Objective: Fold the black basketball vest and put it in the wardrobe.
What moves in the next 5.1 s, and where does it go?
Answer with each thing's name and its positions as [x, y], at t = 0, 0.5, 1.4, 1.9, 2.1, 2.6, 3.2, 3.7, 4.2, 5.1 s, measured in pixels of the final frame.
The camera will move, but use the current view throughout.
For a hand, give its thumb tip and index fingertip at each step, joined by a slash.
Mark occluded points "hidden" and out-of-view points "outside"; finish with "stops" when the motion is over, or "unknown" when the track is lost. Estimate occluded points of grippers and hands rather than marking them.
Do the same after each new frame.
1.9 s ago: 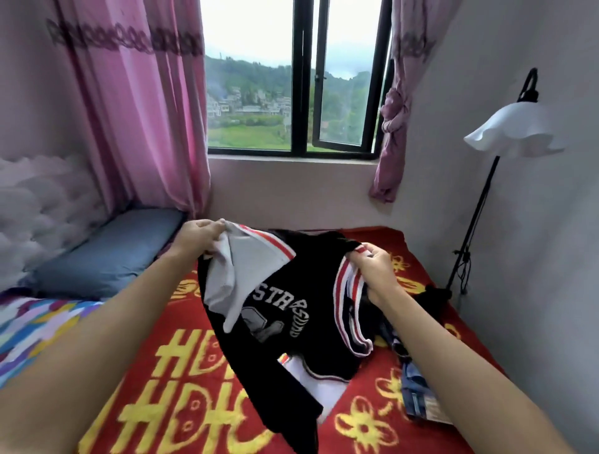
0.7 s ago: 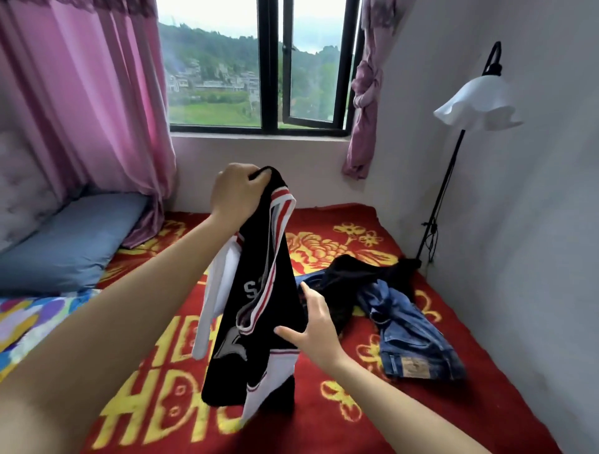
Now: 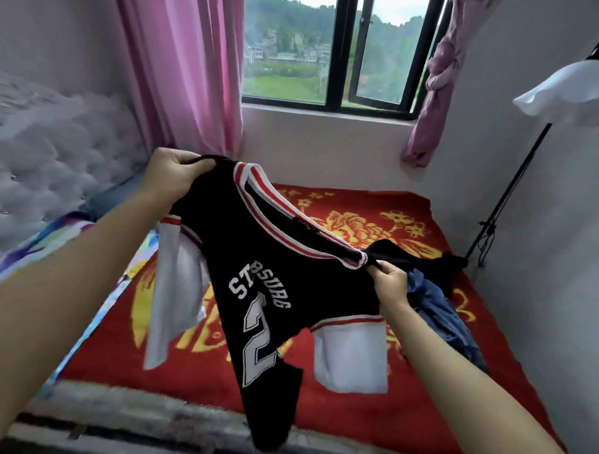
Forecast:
black basketball jersey with white sleeves: [262, 286] [236, 315] [217, 350] [218, 337] [217, 334] [229, 313] [230, 318] [225, 305] [231, 327] [231, 327]
left hand: [214, 158]/[215, 157] [163, 217]/[164, 216] [158, 319]/[150, 310] [199, 296]/[193, 277] [197, 288]/[194, 287] [197, 271]/[184, 263] [159, 298]/[139, 301] [221, 271]/[214, 260] [205, 315]/[203, 300] [208, 275]/[204, 263]
right hand: [362, 263]/[361, 267] [325, 226]/[325, 231] [274, 321]/[286, 319] [262, 293]/[267, 280] [272, 289]/[276, 289] [282, 274]/[294, 262] [302, 297]/[304, 297] [244, 281]/[251, 274] [256, 314]/[256, 303] [261, 271]/[262, 263]

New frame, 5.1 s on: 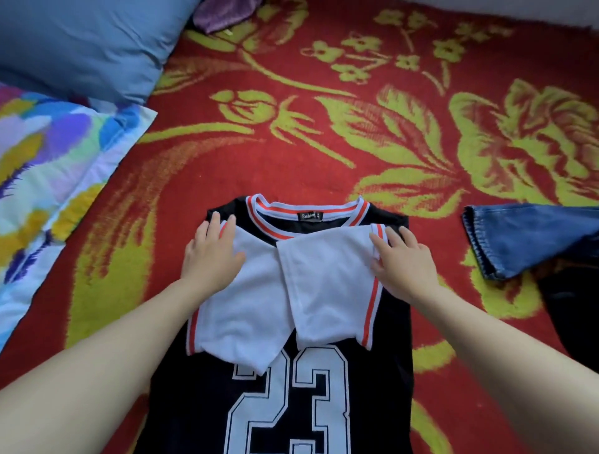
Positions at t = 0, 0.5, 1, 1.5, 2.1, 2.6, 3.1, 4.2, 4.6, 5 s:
black basketball jersey with white sleeves: [292, 351] [294, 326] [287, 364] [286, 450] outside [290, 388] [288, 425] [286, 412] [273, 428] [208, 430]
left hand: [240, 248]/[228, 212] [232, 234]/[214, 188] [196, 250]/[189, 242] outside/[238, 425] [213, 337]/[227, 280] [215, 264]/[197, 240] outside/[146, 429] outside outside outside
right hand: [372, 253]/[371, 226] [386, 231]/[395, 200] [425, 273]/[432, 262] outside [394, 353]/[395, 309] [431, 293]/[441, 287] outside outside outside outside

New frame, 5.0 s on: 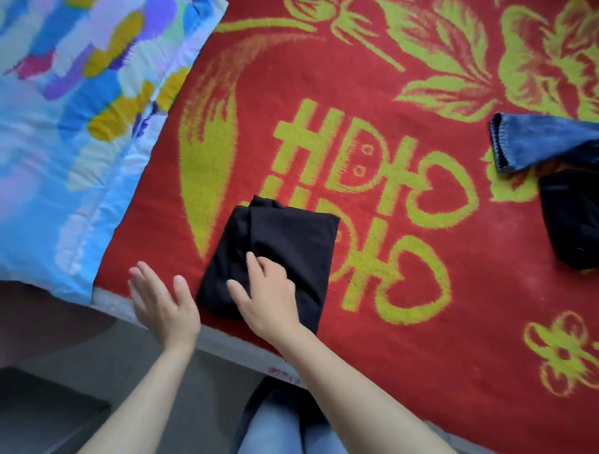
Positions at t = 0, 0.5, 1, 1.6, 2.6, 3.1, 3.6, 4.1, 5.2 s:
black basketball jersey with white sleeves: [276, 262] [274, 260] [274, 268] outside hidden hidden hidden hidden hidden
left hand: [176, 274]/[140, 265] [244, 340]/[263, 290] [239, 319]/[264, 295] outside/[207, 431] unknown
right hand: [229, 283]/[250, 255] [305, 334]/[287, 291] [316, 318]/[288, 297] outside unknown

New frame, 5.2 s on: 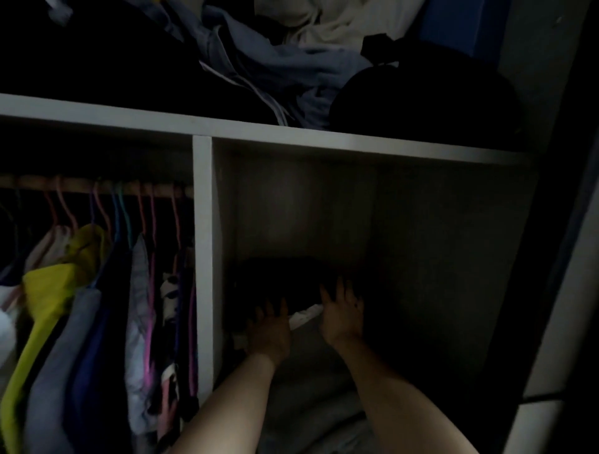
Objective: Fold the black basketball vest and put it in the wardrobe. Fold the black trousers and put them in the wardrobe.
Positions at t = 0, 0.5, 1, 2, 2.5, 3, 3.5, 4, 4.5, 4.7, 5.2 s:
black basketball jersey with white sleeves: [285, 286] [273, 301] hidden hidden hidden hidden hidden hidden hidden hidden hidden
left hand: [284, 328]/[280, 294] [350, 385]/[341, 331] outside unknown
right hand: [323, 308]/[323, 277] outside/[475, 424] unknown

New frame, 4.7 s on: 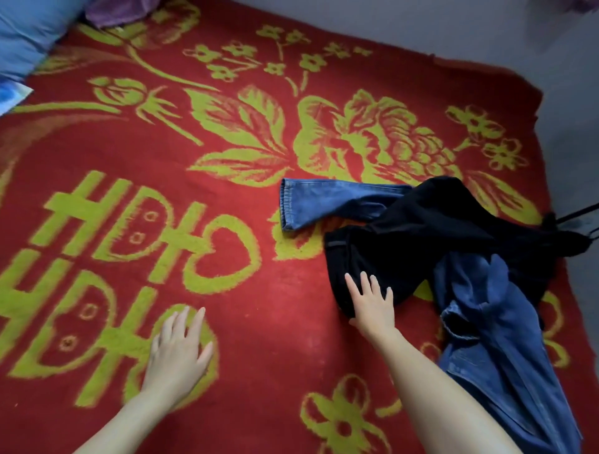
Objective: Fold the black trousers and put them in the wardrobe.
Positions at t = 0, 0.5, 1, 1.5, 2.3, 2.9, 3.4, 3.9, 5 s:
black trousers: [426, 232] [445, 251] [528, 438] hidden hidden hidden hidden hidden outside
left hand: [213, 335]/[198, 300] [223, 357]/[206, 307] unknown
right hand: [350, 313]/[350, 270] [384, 343]/[375, 315] unknown

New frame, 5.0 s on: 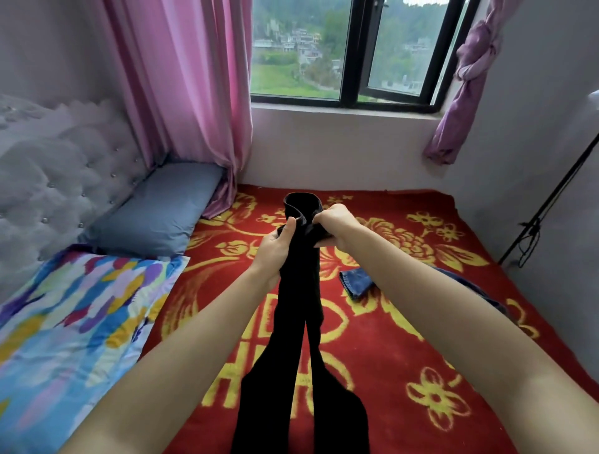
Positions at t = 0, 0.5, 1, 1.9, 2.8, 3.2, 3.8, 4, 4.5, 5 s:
black trousers: [298, 323] [277, 325] [274, 304] [292, 166] [418, 362] [386, 362] [316, 360] stops
left hand: [297, 220]/[308, 230] [271, 262]/[279, 233] [248, 224]/[239, 189] [207, 231]/[211, 227] [297, 339]/[283, 325] [268, 348]/[252, 339] [241, 351]/[234, 339] [272, 360]/[268, 338] [268, 417]/[269, 385] [278, 391]/[279, 366]
right hand: [313, 222]/[311, 222] [295, 234]/[285, 232] [277, 217]/[281, 207] outside [508, 313]/[525, 317] [431, 299]/[439, 302] [312, 355]/[319, 356] [357, 376]/[366, 377] [384, 389]/[405, 390] [383, 381]/[387, 381]

